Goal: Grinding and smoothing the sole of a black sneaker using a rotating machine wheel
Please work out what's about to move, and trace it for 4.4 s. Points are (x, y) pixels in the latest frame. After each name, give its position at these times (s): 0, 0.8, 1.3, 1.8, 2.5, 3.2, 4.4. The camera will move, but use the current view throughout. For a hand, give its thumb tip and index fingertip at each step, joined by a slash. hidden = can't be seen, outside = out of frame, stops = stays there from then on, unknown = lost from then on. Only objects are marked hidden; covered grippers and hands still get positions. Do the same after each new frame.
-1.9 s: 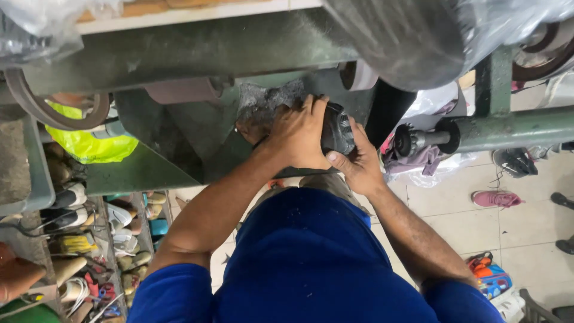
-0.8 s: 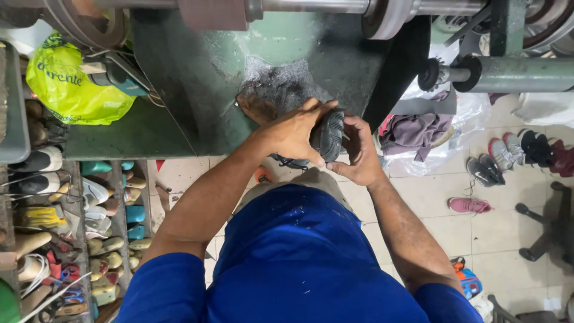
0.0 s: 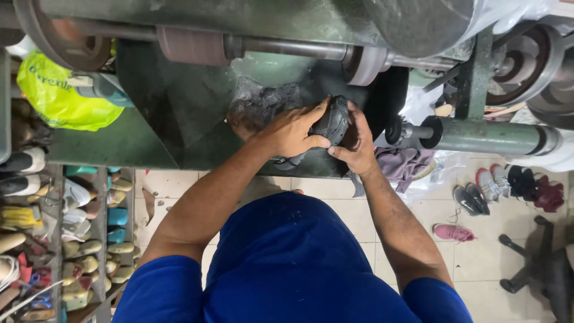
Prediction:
black sneaker with pink accents: (323, 130) (312, 122) (300, 129) (297, 130) stops
left hand: (328, 143)/(330, 96) (331, 125)/(334, 84) (338, 118)/(333, 93) (333, 111)/(333, 94) (336, 112)/(331, 88) (338, 113)/(338, 92) (335, 102)/(327, 88)
right hand: (326, 150)/(349, 101) (329, 137)/(350, 93) (329, 129)/(343, 95) (330, 123)/(341, 95) (325, 122)/(344, 100) (327, 124)/(344, 102) (329, 116)/(345, 102)

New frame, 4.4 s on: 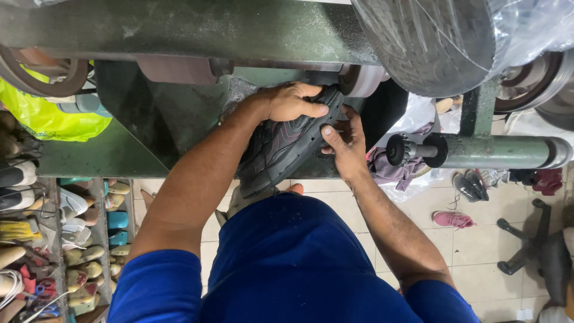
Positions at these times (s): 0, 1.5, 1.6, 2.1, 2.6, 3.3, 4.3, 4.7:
black sneaker with pink accents: (289, 142) (294, 147) (296, 147) (311, 149) (316, 141) (293, 138) (313, 200) (334, 247)
left hand: (332, 116)/(323, 96) (320, 93)/(322, 91) (330, 94)/(331, 92) (327, 78)/(320, 94) (333, 72)/(325, 86) (280, 90)/(257, 89) (261, 199)/(256, 156) (285, 219)/(302, 180)
right hand: (326, 126)/(343, 107) (335, 115)/(339, 100) (338, 112)/(339, 98) (351, 97)/(339, 97) (344, 84)/(333, 87) (305, 173)/(316, 143) (348, 235)/(390, 216) (357, 295)/(416, 297)

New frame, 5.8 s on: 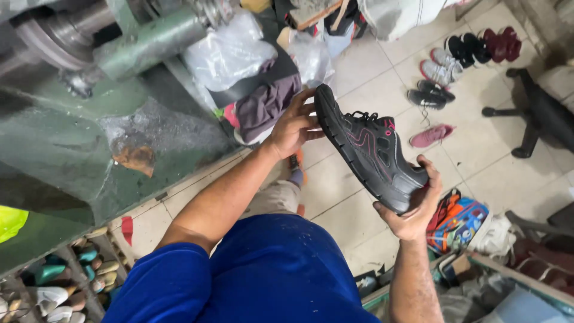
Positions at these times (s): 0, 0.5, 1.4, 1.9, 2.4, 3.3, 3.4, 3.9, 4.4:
black sneaker with pink accents: (370, 151) (391, 17) (355, 11) outside outside (339, 7) (335, 9) outside outside
left hand: (317, 120)/(317, 90) (335, 19)/outside outside (331, 1)/outside outside (362, 45)/(320, 27) (356, 46)/(315, 27) outside (419, 35)/(412, 20)
right hand: (373, 203)/(429, 165) (404, 60)/outside (399, 22)/outside outside outside outside outside outside outside

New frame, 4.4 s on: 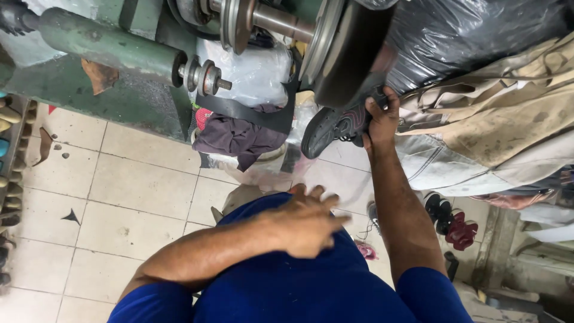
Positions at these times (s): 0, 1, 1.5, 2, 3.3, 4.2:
black sneaker with pink accents: (343, 121) (340, 120) (346, 123) (335, 138) (335, 126) (335, 159)
left hand: (330, 245)/(343, 223) (328, 157)/(315, 106) (331, 124)/(325, 107) (312, 168)/(314, 127) (321, 129)/(323, 109) (310, 111)/(312, 135)
right hand: (368, 98)/(385, 89) (363, 95)/(374, 89) (365, 115)/(368, 110) (348, 130)/(376, 114) (309, 154)/(339, 115) (319, 125)/(326, 106)

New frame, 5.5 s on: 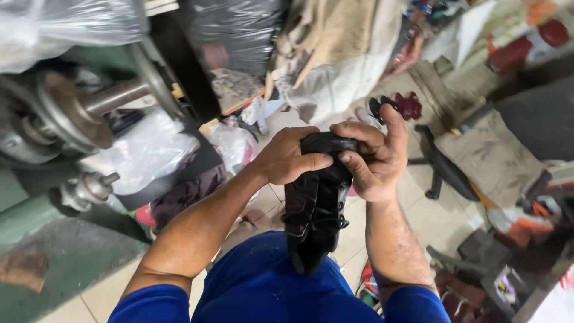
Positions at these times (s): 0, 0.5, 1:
black sneaker with pink accents: (316, 202) outside outside
left hand: (331, 159)/(323, 153) (434, 301)/(444, 287) outside
right hand: (343, 155)/(392, 107) (427, 283)/(502, 284) outside

